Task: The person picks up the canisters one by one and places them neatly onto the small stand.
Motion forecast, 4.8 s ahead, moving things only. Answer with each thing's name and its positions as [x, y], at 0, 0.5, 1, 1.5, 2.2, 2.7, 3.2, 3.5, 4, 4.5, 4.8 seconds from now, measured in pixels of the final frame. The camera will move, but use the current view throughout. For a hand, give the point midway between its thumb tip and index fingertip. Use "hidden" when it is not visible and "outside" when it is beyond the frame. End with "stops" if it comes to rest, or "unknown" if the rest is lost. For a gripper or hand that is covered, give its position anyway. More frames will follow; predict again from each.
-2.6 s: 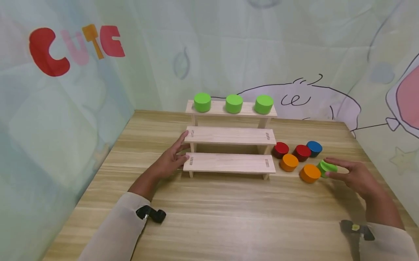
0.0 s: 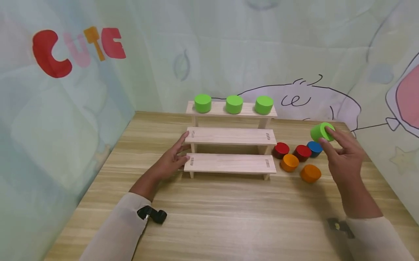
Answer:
green round canister: [322, 133] [291, 118] [272, 104] [239, 108] [207, 123] [203, 129] stops
right hand: [313, 133] [280, 119] [263, 106] [231, 111] [197, 122] [192, 129] [191, 129] [192, 129] [198, 130] [223, 133] [250, 132]

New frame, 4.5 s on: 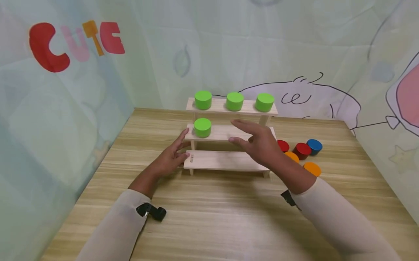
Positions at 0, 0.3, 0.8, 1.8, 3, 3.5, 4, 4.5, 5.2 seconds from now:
orange round canister: [312, 170] [312, 170] [312, 170] [312, 170] [309, 171] [309, 172] [312, 169] [318, 153] [315, 145]
right hand: [223, 131] [251, 129] [279, 139] [297, 152] [296, 171] [296, 172] [299, 168] [306, 150] [306, 148]

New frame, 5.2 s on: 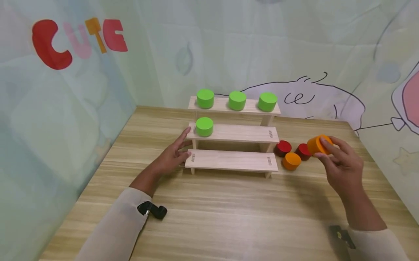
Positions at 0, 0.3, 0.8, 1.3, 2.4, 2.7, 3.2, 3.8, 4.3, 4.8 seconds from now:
orange round canister: [319, 146] [312, 139] [290, 127] [271, 114] [236, 125] [235, 127] stops
right hand: [309, 148] [302, 142] [282, 127] [262, 112] [224, 123] [222, 125] [222, 126] [232, 125] [247, 129] [262, 133]

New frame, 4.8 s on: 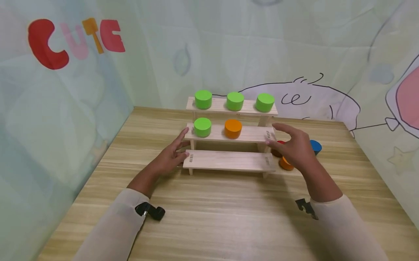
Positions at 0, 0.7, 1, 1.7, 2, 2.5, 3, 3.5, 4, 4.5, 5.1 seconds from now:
orange round canister: [286, 163] [286, 163] [286, 163] [288, 161] [288, 161] [288, 161] [289, 162] [288, 161] [290, 161] [290, 157] [297, 145]
right hand: [260, 133] [275, 144] [275, 151] [277, 158] [277, 160] [278, 162] [278, 163] [277, 163] [277, 161] [276, 158] [284, 142]

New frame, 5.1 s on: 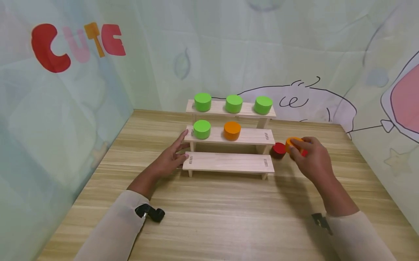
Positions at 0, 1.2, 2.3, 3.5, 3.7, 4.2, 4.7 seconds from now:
orange round canister: [295, 146] [270, 129] [264, 132] stops
right hand: [282, 144] [261, 127] [253, 130] [278, 121] [278, 122] [270, 134] [266, 146]

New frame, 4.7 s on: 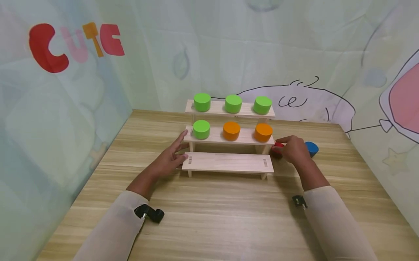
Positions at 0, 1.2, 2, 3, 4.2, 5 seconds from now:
red round canister: [277, 150] [278, 150] [282, 137] [288, 126] [241, 136] [202, 151]
right hand: [265, 146] [266, 149] [272, 132] [279, 122] [231, 136] [193, 149]

